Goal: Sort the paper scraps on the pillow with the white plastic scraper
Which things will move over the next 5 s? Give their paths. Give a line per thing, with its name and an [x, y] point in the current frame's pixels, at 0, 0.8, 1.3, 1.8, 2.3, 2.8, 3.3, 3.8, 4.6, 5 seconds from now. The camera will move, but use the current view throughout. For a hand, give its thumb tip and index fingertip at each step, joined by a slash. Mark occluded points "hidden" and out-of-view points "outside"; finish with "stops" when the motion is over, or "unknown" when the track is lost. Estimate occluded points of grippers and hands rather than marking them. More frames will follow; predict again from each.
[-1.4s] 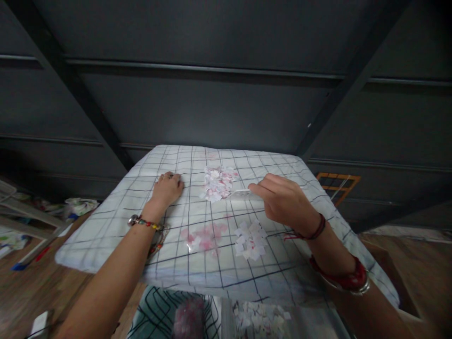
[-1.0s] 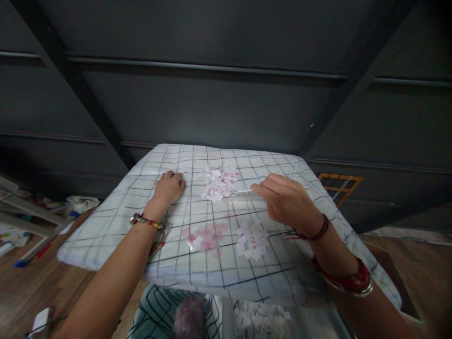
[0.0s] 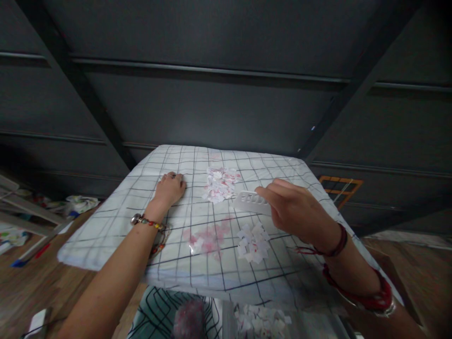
white plastic scraper: [254, 201] [249, 222] [254, 216] [249, 204] [253, 192] [247, 193] [245, 195] [237, 201] [241, 204] [236, 197]
left hand: [183, 181]/[181, 178] [183, 181]/[181, 178] [182, 182]/[181, 179] [178, 180]/[174, 178] [180, 179]/[174, 172] [184, 181]/[177, 174] stops
right hand: [277, 199]/[261, 202] [271, 216]/[256, 222] [271, 200]/[263, 212] [269, 194]/[255, 197] [275, 187]/[259, 189] [266, 190]/[251, 193] [268, 193]/[250, 195] [254, 202]/[244, 204] [263, 202]/[248, 205] [252, 198]/[240, 200]

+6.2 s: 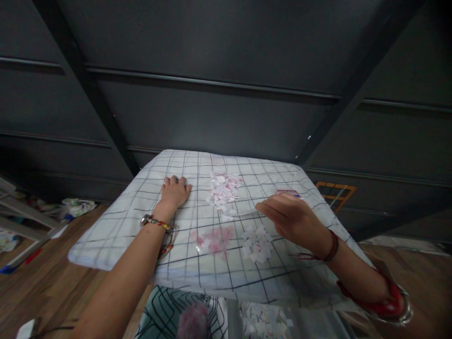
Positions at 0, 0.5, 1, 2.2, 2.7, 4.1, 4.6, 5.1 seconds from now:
white plastic scraper: [251, 212] [262, 208] [258, 205] [254, 202] [256, 204] [246, 201] [245, 199] [246, 205]
right hand: [271, 208]/[259, 214] [283, 205]/[270, 212] [279, 201]/[264, 207] [274, 197]/[261, 205] [280, 199]/[263, 205] [268, 200]/[253, 204] [268, 199]/[253, 201] [271, 202]/[255, 206]

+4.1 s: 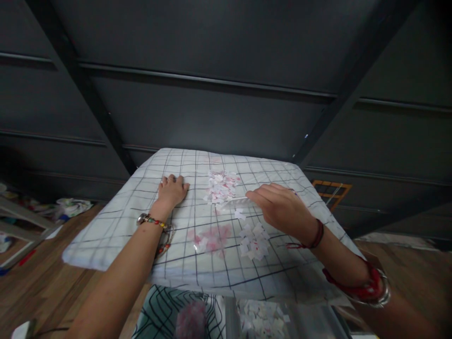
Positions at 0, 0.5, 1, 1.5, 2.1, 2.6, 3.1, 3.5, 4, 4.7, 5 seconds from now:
white plastic scraper: [243, 200] [243, 198] [243, 204] [243, 205] [244, 209] [246, 201] [247, 203] [251, 197] [254, 198] [258, 203] [264, 210]
right hand: [265, 198]/[250, 203] [265, 197]/[250, 199] [268, 200]/[253, 204] [268, 203]/[253, 206] [268, 205]/[252, 207] [272, 200]/[256, 202] [273, 202]/[258, 205] [270, 193]/[258, 195] [270, 189]/[258, 194] [275, 193]/[267, 198] [285, 198]/[272, 205]

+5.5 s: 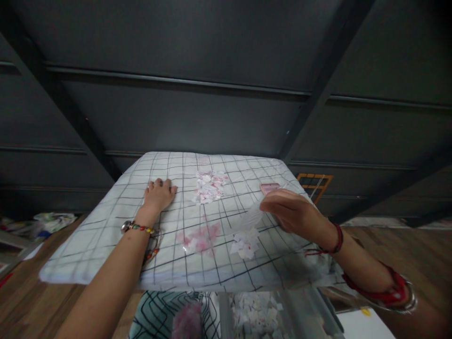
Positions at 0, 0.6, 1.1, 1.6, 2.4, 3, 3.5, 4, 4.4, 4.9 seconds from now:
white plastic scraper: [251, 218] [259, 228] [289, 283] [270, 235] [207, 224] [199, 227] [204, 239] [203, 224] [161, 286] [197, 243]
pile of white paper scraps: [244, 245] [251, 253] [255, 319] stops
pile of pink translucent scraps: [199, 238] [199, 238] [199, 238] [199, 238] [199, 238] [197, 241] [203, 248] [205, 246] [181, 285] [178, 336]
left hand: [174, 186]/[169, 182] [175, 186]/[169, 182] [175, 186]/[170, 182] [175, 187]/[170, 183] [164, 185]/[157, 181] [171, 191]/[170, 187] [166, 209]/[170, 196] stops
right hand: [269, 206]/[261, 214] [278, 222]/[266, 228] [332, 299]/[301, 299] [303, 238]/[274, 236] [220, 221]/[212, 223] [209, 220]/[205, 224] [223, 219]/[216, 226] [223, 227]/[208, 224] [187, 284]/[169, 277] [223, 243]/[202, 240]

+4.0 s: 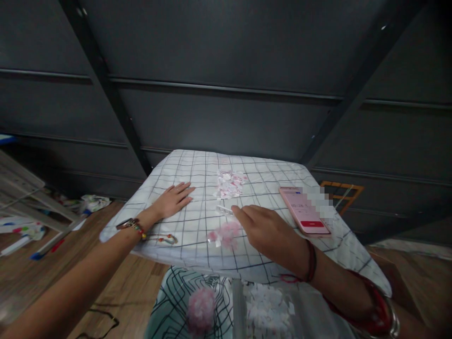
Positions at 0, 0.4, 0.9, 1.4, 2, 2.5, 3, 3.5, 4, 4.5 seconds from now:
white plastic scraper: [227, 212] [197, 251] [225, 224] [261, 173] [253, 182] [253, 182] [255, 188] [256, 184] [255, 189] [256, 192]
pile of pink translucent scraps: [224, 234] [203, 262] [199, 303] [199, 303] hidden hidden hidden hidden hidden hidden
left hand: [191, 199]/[194, 189] [190, 199]/[194, 190] [190, 199]/[194, 190] [191, 195]/[193, 191] [202, 175]/[202, 173] [203, 175]/[203, 174] [204, 177]/[205, 176] stops
right hand: [246, 217]/[232, 212] [218, 252]/[202, 247] [248, 226]/[229, 222] [282, 172]/[267, 169] [269, 179]/[254, 179] [269, 182]/[256, 184] [273, 184]/[261, 186] [274, 183]/[261, 184] [273, 187]/[259, 189] [274, 189]/[261, 191]

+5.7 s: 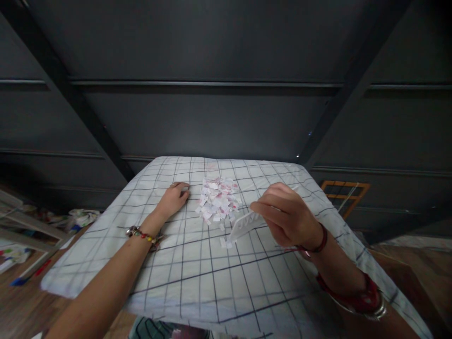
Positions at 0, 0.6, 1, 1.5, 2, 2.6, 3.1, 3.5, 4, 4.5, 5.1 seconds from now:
white plastic scraper: [247, 223] [241, 229] [240, 223] [246, 220] [253, 218] [245, 217] [251, 217] [256, 218] [253, 215] [251, 220] [251, 206]
right hand: [265, 214]/[245, 214] [259, 220]/[243, 221] [260, 217]/[242, 217] [263, 211]/[252, 215] [267, 205]/[262, 211] [260, 208]/[251, 212] [266, 204]/[259, 209] [269, 203]/[262, 210] [268, 202]/[262, 209] [265, 207]/[262, 215] [270, 196]/[265, 204]

